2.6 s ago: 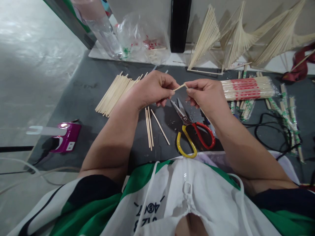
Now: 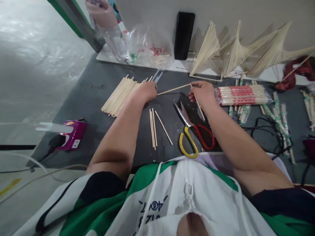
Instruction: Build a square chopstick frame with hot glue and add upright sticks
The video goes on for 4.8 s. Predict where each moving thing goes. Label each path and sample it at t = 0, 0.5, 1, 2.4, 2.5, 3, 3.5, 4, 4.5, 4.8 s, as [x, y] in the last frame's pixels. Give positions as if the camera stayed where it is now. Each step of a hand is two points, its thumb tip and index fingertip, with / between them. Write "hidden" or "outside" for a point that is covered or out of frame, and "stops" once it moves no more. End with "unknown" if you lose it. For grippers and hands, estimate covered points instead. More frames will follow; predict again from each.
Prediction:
short wooden chopstick piece: [198, 103] [189, 102] stops
short wooden chopstick piece: [164, 128] [164, 128] [164, 128] [164, 128] [164, 128] [164, 130] [159, 126] [169, 113] stops
long wooden chopstick: [155, 127] [155, 127] [155, 127] [155, 127] [155, 127] [155, 130] [148, 136] [142, 130] [135, 123] [135, 123]
pair of wooden chopsticks: [152, 129] [152, 129] [152, 129] [152, 129] [152, 129] [152, 133] [146, 139] [140, 133] [133, 125] [133, 125]
scissors with red and yellow handles: [190, 125] [190, 125] [190, 125] [189, 122] [188, 124] [193, 135] [194, 136] [194, 136] [187, 136] [187, 136]
left hand: [156, 94]/[158, 92] [157, 95]/[157, 90] [154, 94]/[155, 94] [157, 110]/[159, 109] [156, 112]/[157, 112] [162, 119]/[159, 118] [162, 122]/[166, 116] [171, 113]/[176, 113] [178, 111]/[180, 111] [175, 112]/[178, 113]
right hand: [191, 89]/[189, 85] [183, 87]/[182, 86] unknown

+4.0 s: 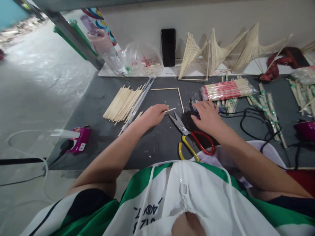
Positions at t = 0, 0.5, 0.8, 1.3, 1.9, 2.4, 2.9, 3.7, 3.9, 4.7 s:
short wooden chopstick piece: [161, 113] [163, 112] [161, 113] [161, 116] [162, 102] [174, 105] [175, 103] [176, 103] [177, 103] [178, 102]
long wooden chopstick: [138, 131] [131, 125] [131, 125] [131, 125] [147, 126] [151, 129] [153, 138] [159, 137] stops
pair of wooden chopsticks: [136, 134] [129, 127] [129, 127] [129, 127] hidden hidden hidden hidden hidden hidden
scissors with red and yellow handles: [186, 132] [179, 132] stops
left hand: [163, 113]/[168, 113] [169, 111]/[172, 111] [166, 112]/[170, 113] [167, 115]/[169, 116] [166, 94]/[166, 96] [176, 97]/[176, 99] [179, 97]/[178, 98] [178, 97]/[179, 98] [178, 97]/[179, 99] [177, 112]/[178, 108]
right hand: [193, 116]/[192, 108] [176, 128]/[172, 128] [183, 122]/[175, 123] [204, 106]/[200, 104] [205, 105]/[198, 103] [202, 107]/[195, 105] [201, 108]/[194, 107] stops

